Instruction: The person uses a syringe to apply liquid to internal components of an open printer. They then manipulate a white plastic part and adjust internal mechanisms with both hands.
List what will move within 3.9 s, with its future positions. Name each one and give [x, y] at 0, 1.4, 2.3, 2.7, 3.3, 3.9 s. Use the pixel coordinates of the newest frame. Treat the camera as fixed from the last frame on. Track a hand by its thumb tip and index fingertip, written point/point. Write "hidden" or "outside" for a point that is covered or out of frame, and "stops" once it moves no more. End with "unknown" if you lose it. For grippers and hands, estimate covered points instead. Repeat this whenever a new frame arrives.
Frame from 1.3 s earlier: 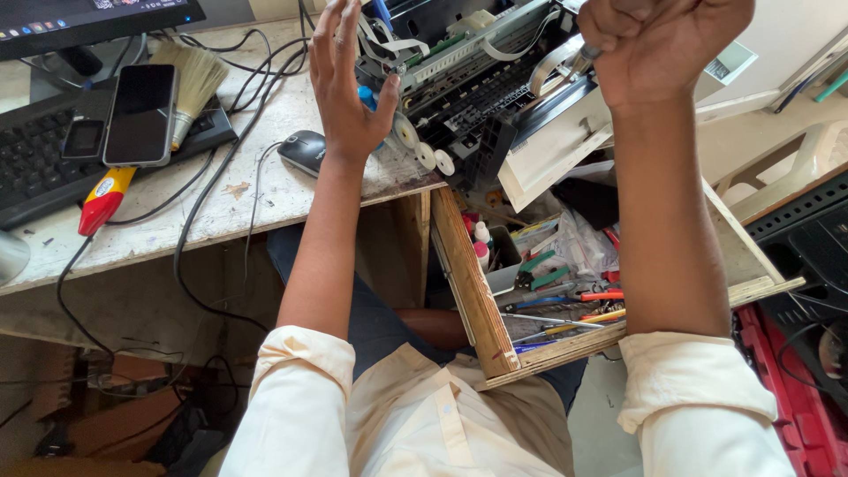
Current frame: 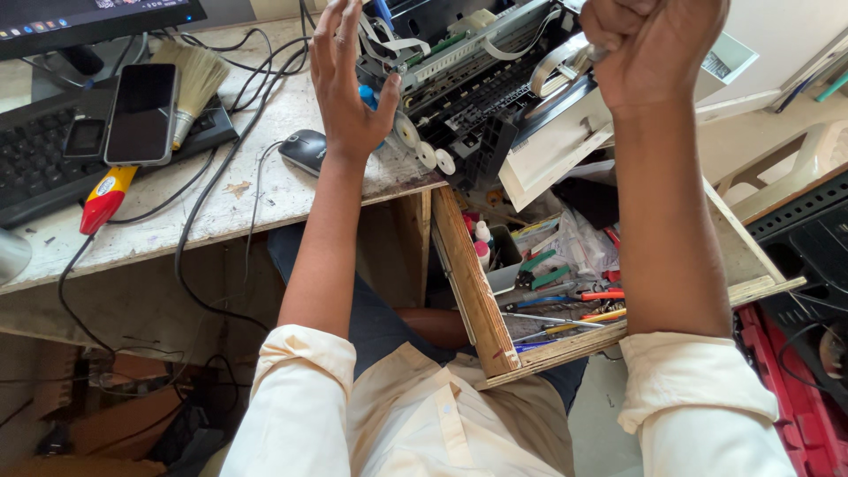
clear plastic syringe: [595, 53] [587, 42] hidden hidden [478, 78] [471, 86]
right hand: outside/[659, 26] outside/[644, 14] outside/[650, 15] unknown

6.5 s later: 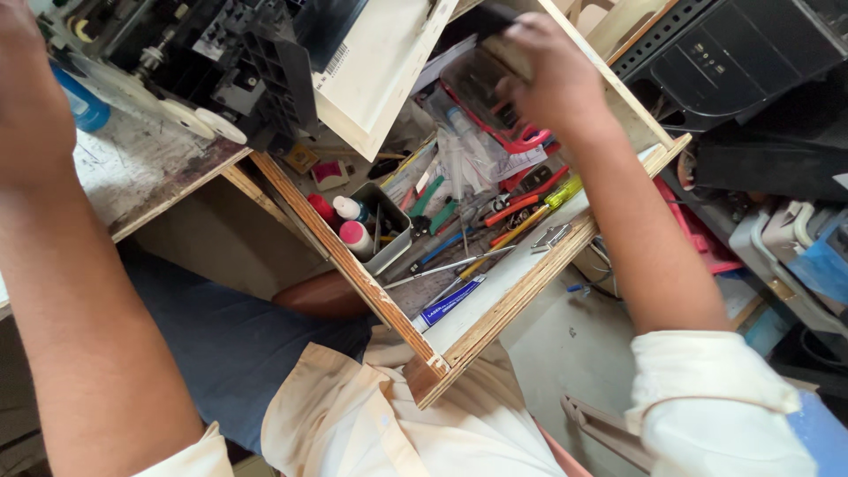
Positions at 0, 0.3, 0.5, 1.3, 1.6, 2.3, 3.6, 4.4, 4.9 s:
clear plastic syringe: hidden hidden hidden hidden hidden hidden [417, 38] [413, 24] outside
red plastic case with clear lid: [488, 98] [492, 96] [486, 101] [482, 87] [498, 138] [509, 150] stops
left hand: [14, 46]/[9, 11] [15, 41]/outside [29, 43]/[17, 24] [30, 22]/outside [28, 24]/outside [46, 40]/outside outside outside outside
right hand: [501, 97]/[510, 44] [507, 132]/[520, 57] [497, 150]/[502, 68] [511, 118]/[485, 82] [489, 152]/[473, 115] [454, 137]/[450, 126] outside outside outside

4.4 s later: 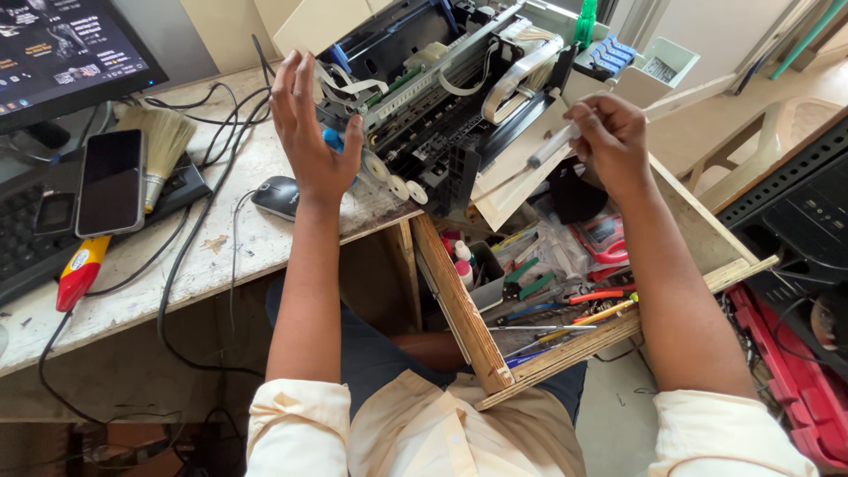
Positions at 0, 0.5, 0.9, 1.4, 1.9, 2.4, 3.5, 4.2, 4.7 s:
clear plastic syringe: [554, 144] [563, 96] [583, 94] [619, 109] [598, 108] [552, 205] [509, 323] stops
left hand: [356, 110]/[311, 59] [355, 112]/[310, 60] [355, 111]/[310, 61] [358, 113]/[313, 63] [358, 112]/[314, 63] [359, 115]/[324, 91] [359, 122]/[344, 122] [432, 111]/[426, 112] [377, 93]/[375, 98]
right hand: [577, 108]/[570, 119] [602, 90]/[602, 97] [619, 93]/[628, 96] [664, 98]/[671, 100] [641, 99]/[648, 98] [542, 174]/[555, 174] [498, 115]/[494, 114] [498, 120]/[491, 117] [516, 112]/[511, 103]

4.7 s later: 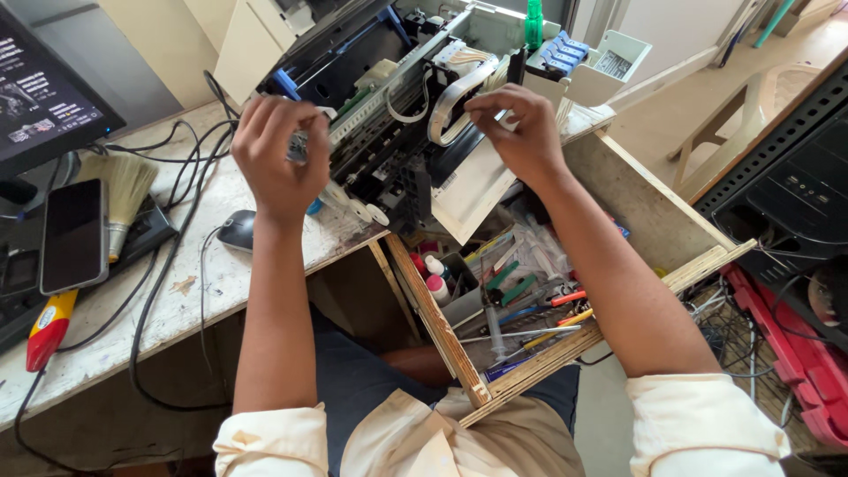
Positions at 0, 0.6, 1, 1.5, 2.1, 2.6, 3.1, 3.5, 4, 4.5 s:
left hand: [320, 113]/[320, 117] [285, 129]/[262, 104] [287, 132]/[256, 96] stops
right hand: [475, 116]/[469, 107] [510, 91]/[511, 70] [526, 82]/[526, 72] [526, 100]/[542, 50] [523, 105]/[537, 59] stops

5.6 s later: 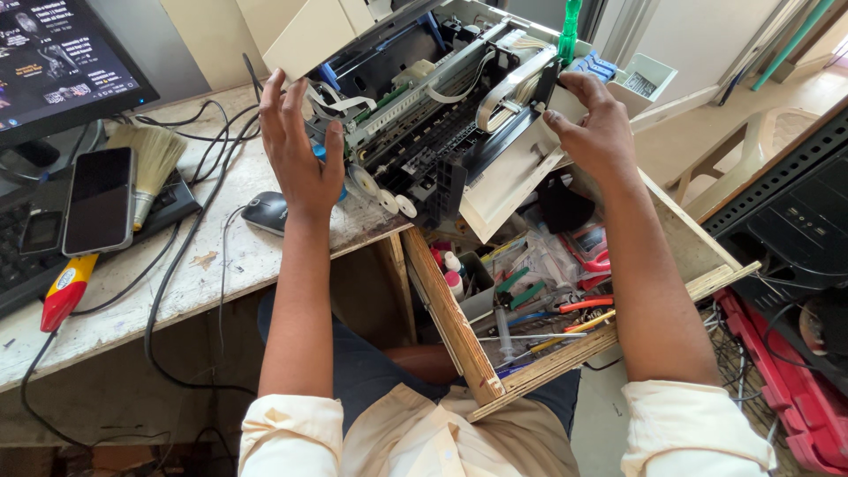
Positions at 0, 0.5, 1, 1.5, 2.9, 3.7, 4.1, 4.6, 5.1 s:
right hand: [546, 117]/[565, 75] [537, 120]/[577, 62] [532, 126]/[581, 54] [543, 101]/[569, 62] [585, 86]/[586, 83] [582, 88]/[582, 86] [578, 90]/[580, 87] stops

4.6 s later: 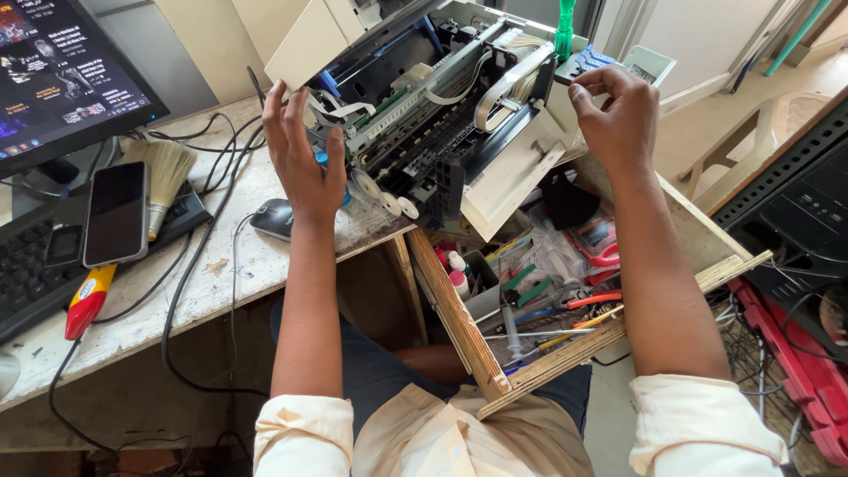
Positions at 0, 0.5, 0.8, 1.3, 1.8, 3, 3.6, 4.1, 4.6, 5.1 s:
right hand: [576, 88]/[578, 87] [574, 89]/[577, 88] [573, 90]/[575, 88] [572, 92]/[574, 89] [570, 92]/[572, 90] [565, 97]/[569, 93] [563, 99]/[567, 96] [558, 115]/[555, 103] [561, 128]/[564, 126] [552, 137]/[561, 151]

